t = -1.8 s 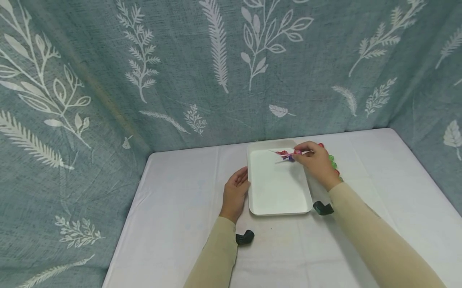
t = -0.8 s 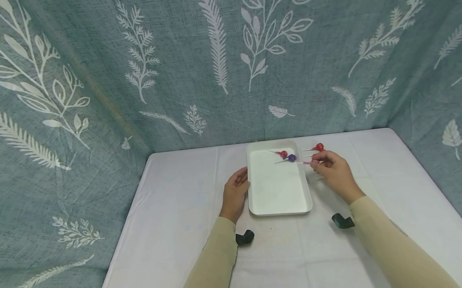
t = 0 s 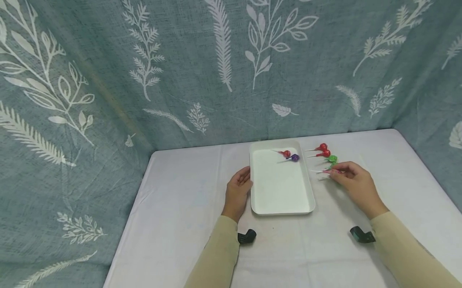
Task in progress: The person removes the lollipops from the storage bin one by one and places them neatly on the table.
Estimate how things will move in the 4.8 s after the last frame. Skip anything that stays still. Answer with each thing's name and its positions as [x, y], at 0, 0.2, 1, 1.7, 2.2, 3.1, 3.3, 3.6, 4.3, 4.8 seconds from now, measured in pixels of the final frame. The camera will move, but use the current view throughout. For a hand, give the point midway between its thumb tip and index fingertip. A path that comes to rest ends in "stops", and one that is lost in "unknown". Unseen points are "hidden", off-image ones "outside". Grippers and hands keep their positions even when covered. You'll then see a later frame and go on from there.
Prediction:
pink lollipop: [328, 171] [331, 176] [337, 188] [339, 183] stops
right hand: [319, 169] [323, 172] [328, 183] [329, 179] [331, 174] [317, 165] [310, 165] [300, 164] [280, 157] [275, 153]

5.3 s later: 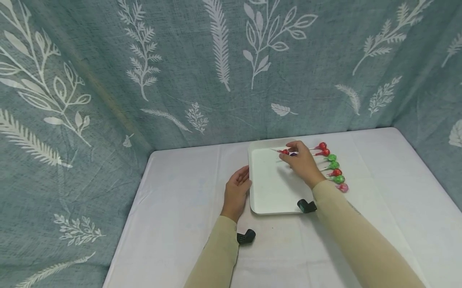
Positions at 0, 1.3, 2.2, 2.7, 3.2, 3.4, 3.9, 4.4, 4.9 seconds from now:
purple lollipop: [292, 154] [285, 160] [282, 162] [282, 160] [279, 159] [279, 158] [279, 155] [283, 152] [289, 151]
red lollipop: [284, 152] [275, 159] [271, 157] stops
right hand: [273, 149] [268, 156] [267, 160] [269, 160] [267, 159] [267, 158] [268, 155] [272, 151] [279, 149]

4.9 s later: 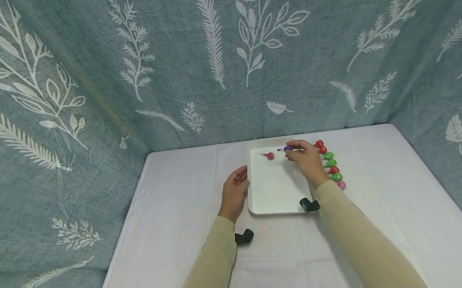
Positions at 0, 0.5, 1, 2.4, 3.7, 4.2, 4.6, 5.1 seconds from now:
purple lollipop: [286, 149] [291, 147] [294, 148] [308, 161] [326, 178] [339, 181] [342, 185] [341, 189]
right hand: [276, 147] [281, 146] [284, 147] [298, 158] [316, 174] [326, 178] [329, 182] [330, 186]

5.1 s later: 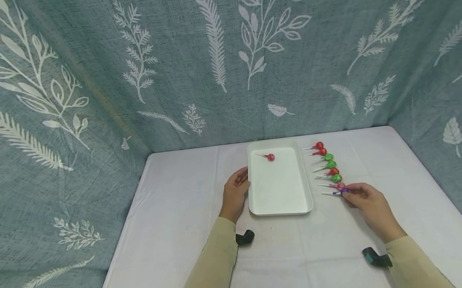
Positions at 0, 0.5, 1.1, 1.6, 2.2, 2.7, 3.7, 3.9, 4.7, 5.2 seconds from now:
right hand: [330, 189] [331, 191] [333, 191] [335, 190] [340, 185] [339, 177] [309, 175] [303, 175] [279, 163] [266, 157]

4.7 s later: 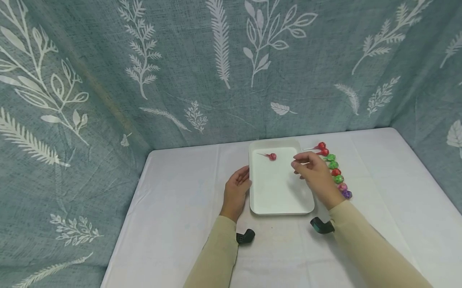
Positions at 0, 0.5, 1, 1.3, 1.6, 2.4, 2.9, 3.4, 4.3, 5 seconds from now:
red lollipop: [271, 156] [271, 156] [271, 156] [271, 156] [270, 155] [268, 161] [267, 162] [269, 161] [273, 153] [286, 149]
right hand: [282, 160] [269, 154] [268, 150] [267, 149] [263, 153] [259, 161] [258, 162] [260, 161] [262, 153] [274, 148]

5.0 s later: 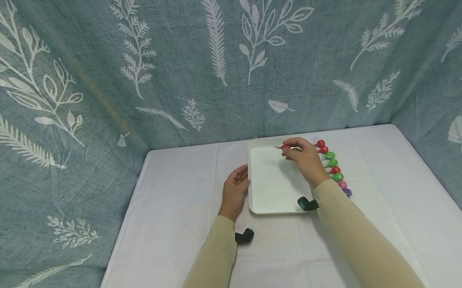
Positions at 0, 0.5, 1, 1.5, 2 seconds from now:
red lollipop: [284, 147] [294, 151] [313, 160] [322, 173] hidden
right hand: [272, 146] [282, 148] [302, 157] [310, 171] unknown

